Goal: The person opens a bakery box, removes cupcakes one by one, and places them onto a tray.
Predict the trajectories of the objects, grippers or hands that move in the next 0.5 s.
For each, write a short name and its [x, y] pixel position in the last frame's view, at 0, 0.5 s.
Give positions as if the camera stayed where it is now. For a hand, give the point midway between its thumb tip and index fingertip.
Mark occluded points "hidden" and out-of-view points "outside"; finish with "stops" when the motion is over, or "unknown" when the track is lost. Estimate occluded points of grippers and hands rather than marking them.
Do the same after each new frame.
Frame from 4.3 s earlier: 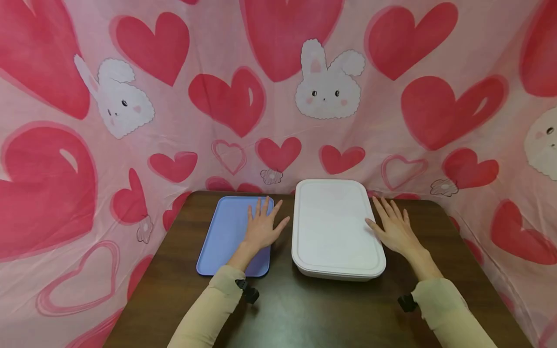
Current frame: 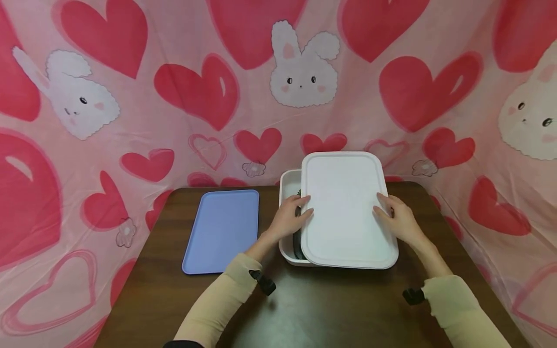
white box lid: [347, 209] [367, 208]
left hand: [312, 204] [336, 208]
right hand: [379, 202] [399, 206]

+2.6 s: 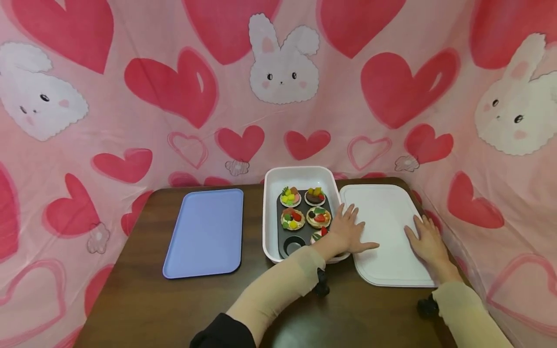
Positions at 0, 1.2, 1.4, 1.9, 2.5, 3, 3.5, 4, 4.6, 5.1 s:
left hand: [372, 236] [331, 225] [322, 220] [306, 205] [295, 193] [294, 196] [293, 201] [293, 200] [294, 194] [291, 191]
right hand: [413, 224] [364, 213] [355, 217] [340, 233] [332, 241] stops

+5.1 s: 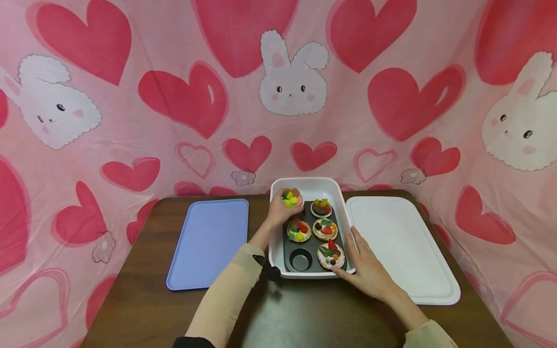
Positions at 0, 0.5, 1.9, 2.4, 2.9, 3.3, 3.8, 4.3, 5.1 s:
pink cupcake with yellow fruit: [292, 198] [282, 196] [230, 203] stops
left hand: [297, 200] [283, 198] [229, 205] [231, 206] [229, 207] [228, 207] [227, 208] [253, 215] [292, 232]

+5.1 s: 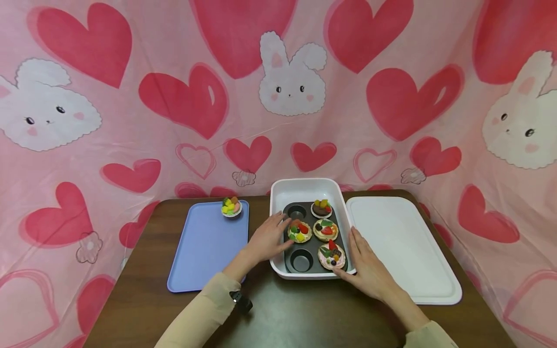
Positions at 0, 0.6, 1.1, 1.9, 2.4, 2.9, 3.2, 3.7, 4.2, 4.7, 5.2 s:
cream cupcake with red, green and yellow fruit: [299, 231] [300, 232] [299, 233] [299, 229] [295, 222] [292, 221] [287, 217] [277, 210] [263, 207] [257, 215] [234, 217]
left hand: [292, 232] [300, 232] [300, 235] [301, 229] [297, 223] [290, 222] [286, 218] [277, 211] [263, 207] [255, 214] [231, 218]

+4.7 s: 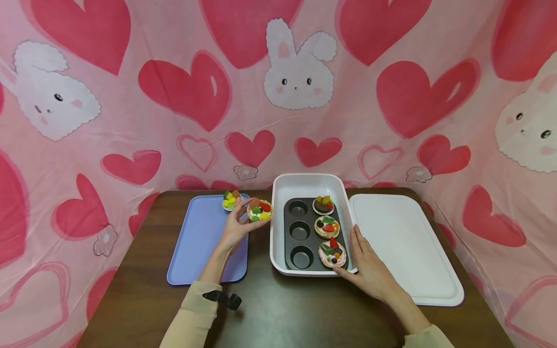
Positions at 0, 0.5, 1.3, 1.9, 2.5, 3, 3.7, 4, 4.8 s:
cream cupcake with red, green and yellow fruit: [259, 211] [235, 212] [206, 203] stops
left hand: [257, 210] [232, 213] [204, 204] [203, 202] [204, 203] [207, 202] [203, 203] stops

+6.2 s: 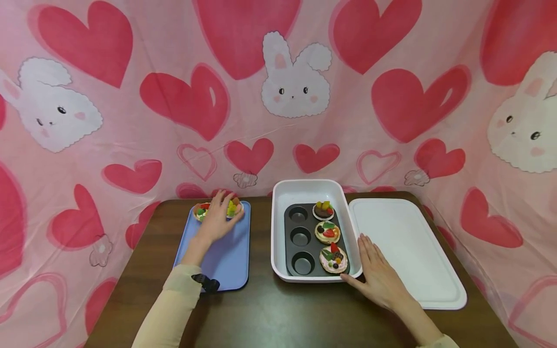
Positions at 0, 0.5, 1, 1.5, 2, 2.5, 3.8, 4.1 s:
left hand: [237, 204] [283, 210] [312, 214] [320, 211] [324, 212] [327, 214] [326, 213] [324, 208]

